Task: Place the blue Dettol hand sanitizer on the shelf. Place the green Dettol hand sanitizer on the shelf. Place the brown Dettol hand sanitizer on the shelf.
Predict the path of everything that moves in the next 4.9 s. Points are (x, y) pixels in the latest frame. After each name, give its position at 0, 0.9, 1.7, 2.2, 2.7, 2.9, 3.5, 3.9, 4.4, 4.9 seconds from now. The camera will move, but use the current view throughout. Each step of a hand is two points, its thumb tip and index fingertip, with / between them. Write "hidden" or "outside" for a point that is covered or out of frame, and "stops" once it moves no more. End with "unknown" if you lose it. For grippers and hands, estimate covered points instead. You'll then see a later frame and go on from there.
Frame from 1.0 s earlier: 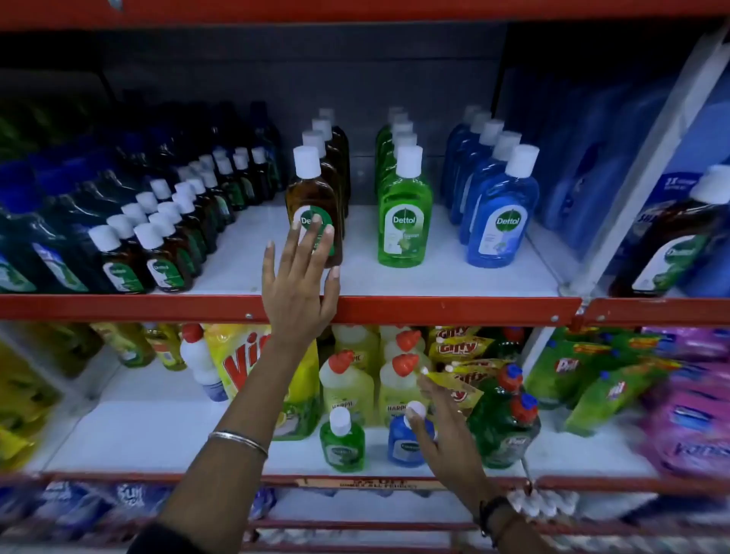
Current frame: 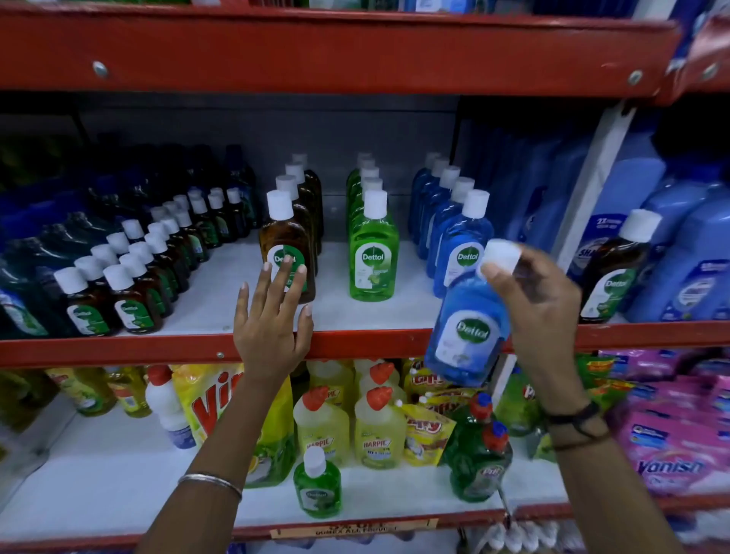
blue Dettol bottle: (471, 322) (475, 278) stops
green Dettol bottle: (317, 485) (317, 485) (313, 485) (336, 452) (381, 268) (380, 263) (374, 280) stops
brown Dettol bottle: (611, 276) (611, 276) (611, 276) (611, 276) (611, 276) (611, 276) (611, 276) (611, 276) (612, 279) (544, 280)
left hand: (304, 301)/(296, 261) (302, 302)/(294, 263) (290, 305)/(285, 269) (291, 305)/(286, 269) (290, 305)/(283, 268) (290, 304)/(283, 269) (277, 310)/(270, 274) (290, 309)/(281, 274) (290, 308)/(280, 274) (256, 300)/(245, 258)
right hand: (490, 264)/(493, 248) (484, 234)/(495, 218) (298, 480)/(309, 449) (331, 425)/(336, 397) (387, 206)/(396, 190) (376, 210)/(388, 195) (374, 240)/(388, 217) (643, 217)/(655, 203) (626, 239)/(638, 222) (555, 205)/(601, 188)

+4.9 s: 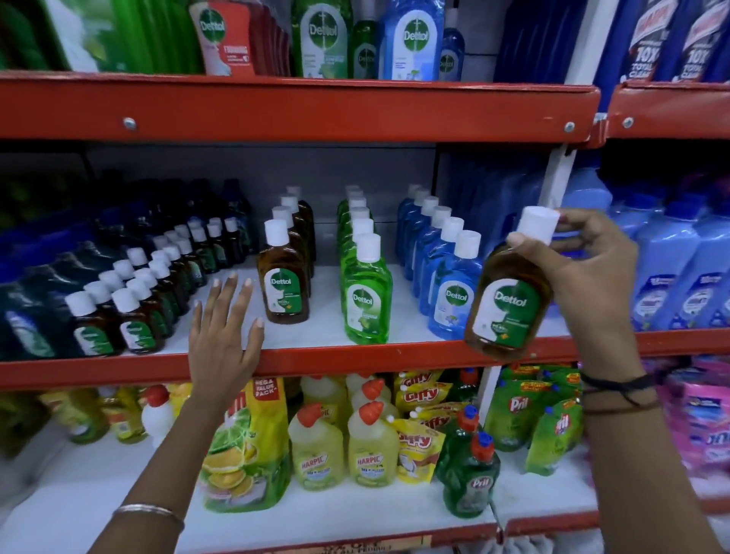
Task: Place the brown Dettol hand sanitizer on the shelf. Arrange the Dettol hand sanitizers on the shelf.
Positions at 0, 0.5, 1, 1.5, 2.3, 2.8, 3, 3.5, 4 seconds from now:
brown Dettol bottle: (511, 292) (286, 283) (280, 299) stops
left hand: (257, 318)/(247, 280) (227, 322)/(223, 288) (228, 322)/(226, 288) (229, 285)/(249, 264) (297, 308)/(314, 279) (334, 290)/(349, 268) (335, 288)/(350, 268) unknown
right hand: (514, 228)/(549, 215) (265, 231)/(294, 216) (253, 253)/(280, 239) (308, 289)/(303, 282) (377, 315)/(376, 288) (406, 291)/(392, 273) (415, 279)/(390, 271) unknown

